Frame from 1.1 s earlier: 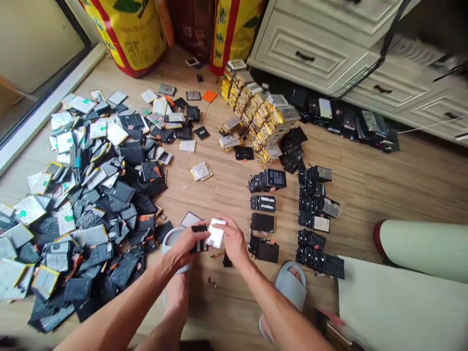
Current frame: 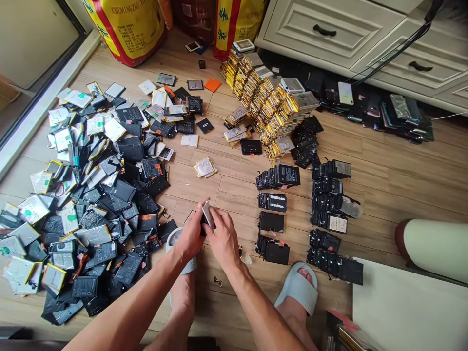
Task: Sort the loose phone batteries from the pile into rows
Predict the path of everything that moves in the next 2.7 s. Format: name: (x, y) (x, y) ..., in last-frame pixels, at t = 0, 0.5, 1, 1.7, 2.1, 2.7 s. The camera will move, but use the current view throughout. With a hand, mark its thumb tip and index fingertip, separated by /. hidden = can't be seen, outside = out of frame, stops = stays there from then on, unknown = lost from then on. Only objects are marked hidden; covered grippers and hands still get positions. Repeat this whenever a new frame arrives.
small stack of black batteries: (199, 222) (199, 224) (199, 217) (198, 213) (199, 210) (205, 206)
white battery with black tab: (208, 214) (213, 216) (216, 211) (217, 202) (218, 198) (225, 191)
left hand: (204, 204)/(210, 200) (207, 207)/(208, 203) (208, 204)/(205, 198) (207, 200)/(200, 194) (209, 198)/(202, 192) (215, 194)/(207, 186)
right hand: (208, 223)/(207, 207) (211, 229)/(217, 207) (220, 218)/(220, 206) (226, 200)/(223, 200) (228, 195)/(228, 198) (237, 188)/(236, 189)

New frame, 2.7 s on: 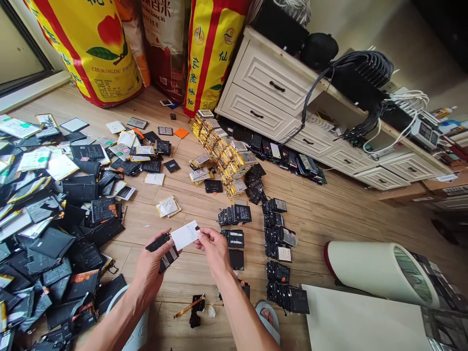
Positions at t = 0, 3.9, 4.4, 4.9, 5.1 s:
small stack of black batteries: (165, 253) (168, 311) (143, 282) (126, 297) (128, 290)
white battery with black tab: (185, 235) (194, 201) stops
bunch of silver yellow-edged batteries: (168, 207) (168, 207) (165, 213) (159, 252) (159, 252)
left hand: (176, 238)/(169, 229) (167, 318)/(179, 300) (147, 269)/(155, 258) (132, 278)/(136, 269) (123, 270)/(138, 265)
right hand: (197, 231)/(197, 230) (195, 202)/(195, 201) (167, 220)/(164, 207) (163, 262)/(163, 245) (161, 262)/(165, 245)

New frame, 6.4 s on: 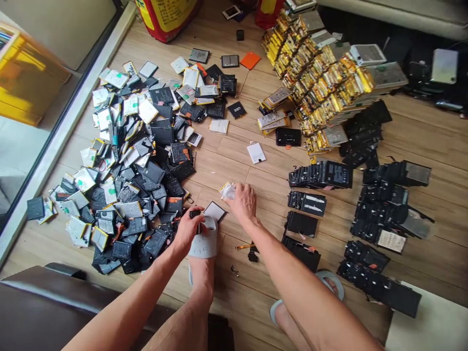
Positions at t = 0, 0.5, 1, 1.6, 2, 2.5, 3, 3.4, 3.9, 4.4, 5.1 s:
small stack of black batteries: (197, 219) (193, 228) (196, 223) (204, 227) (207, 232) (186, 246) (169, 244) (176, 229) (176, 233) (170, 252) (169, 227)
bunch of silver yellow-edged batteries: (229, 191) (212, 168) stops
grey battery with black border: (214, 211) (212, 210) (213, 218) (215, 230) (209, 232) (186, 247) (170, 245) (178, 231) (178, 236) hidden hidden
plain black battery with small lettering: hidden hidden hidden hidden hidden (188, 213) (189, 209) (201, 217) (208, 214) (220, 206) (220, 206)
left hand: (205, 218)/(204, 209) (204, 227)/(203, 220) (196, 206)/(206, 206) (201, 206)/(218, 213) (207, 209)/(220, 214) (194, 235)/(194, 228) (176, 233)/(176, 225) (182, 225)/(179, 208) (185, 228)/(182, 214) (180, 247)/(176, 242) (181, 222)/(177, 217)
right hand: (226, 194)/(232, 184) (218, 216)/(219, 209) (219, 220)/(218, 209) (217, 221)/(213, 217) (214, 222)/(209, 215) (206, 217)/(201, 215) (194, 209)/(197, 211) (205, 217)/(206, 221) (214, 216)/(215, 213) (182, 206)/(185, 202) (197, 214)/(203, 210)

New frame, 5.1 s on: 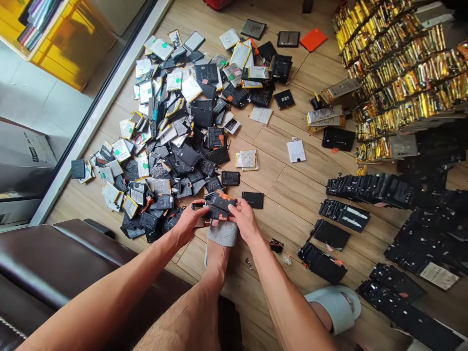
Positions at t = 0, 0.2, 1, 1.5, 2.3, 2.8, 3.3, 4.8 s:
small stack of black batteries: (198, 211) (199, 212) (191, 214) (206, 236) (205, 241) (160, 220) (157, 209) (169, 205)
small black printed battery: (230, 178) (230, 178) (238, 179) (212, 235) (208, 238) (159, 217) (157, 207) (170, 204)
silver-grey battery: hidden hidden hidden hidden (168, 188) (158, 186) (172, 184) hidden
left hand: (211, 208)/(205, 202) (213, 214)/(207, 204) (181, 193)/(200, 195) (203, 217)/(212, 217) (214, 220)/(222, 221) (172, 211)/(163, 214) (167, 201)/(161, 200) (159, 189)/(173, 188)
right hand: (227, 204)/(231, 201) (225, 205)/(230, 202) (236, 182)/(233, 177) (216, 228)/(211, 229) (213, 230)/(213, 227) (171, 192)/(165, 184) (182, 191)/(180, 184) (181, 168)/(181, 159)

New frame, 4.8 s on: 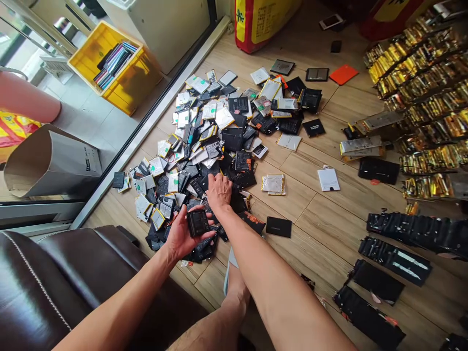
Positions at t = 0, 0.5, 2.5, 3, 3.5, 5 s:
small stack of black batteries: (197, 223) (210, 230) hidden hidden (207, 245) (218, 241)
small black printed battery: (197, 222) (210, 230) hidden hidden hidden hidden
black battery with white markings: (213, 182) (231, 213) (308, 197) hidden hidden hidden
left hand: (190, 207)/(202, 207) (206, 213)/(215, 212) unknown
right hand: (209, 186)/(209, 178) (233, 217)/(237, 204) (317, 200)/(312, 203) unknown

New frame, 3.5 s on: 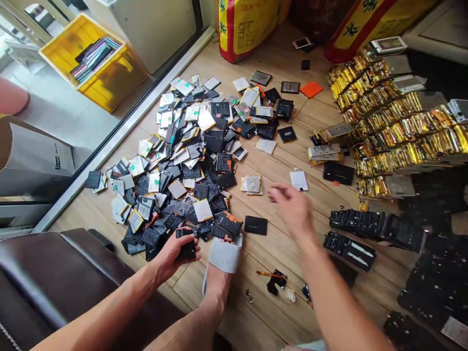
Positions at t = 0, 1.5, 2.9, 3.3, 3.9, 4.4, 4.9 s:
small stack of black batteries: (186, 245) (196, 240) (191, 234) (192, 233) (194, 237) (195, 242) (194, 242)
flat black battery: hidden hidden (202, 234) (217, 227) (215, 230) (259, 226) (259, 225)
left hand: (197, 236)/(191, 232) (203, 233)/(203, 224) (196, 225)/(196, 218) (198, 230)/(196, 215) (201, 235)/(199, 220) (201, 240)/(200, 224) (202, 240)/(199, 225)
right hand: (257, 188)/(255, 186) (204, 233)/(205, 229) (207, 243)/(201, 224) (220, 233)/(223, 226) (223, 234)/(224, 230) (269, 227)/(265, 219) (262, 233)/(263, 217)

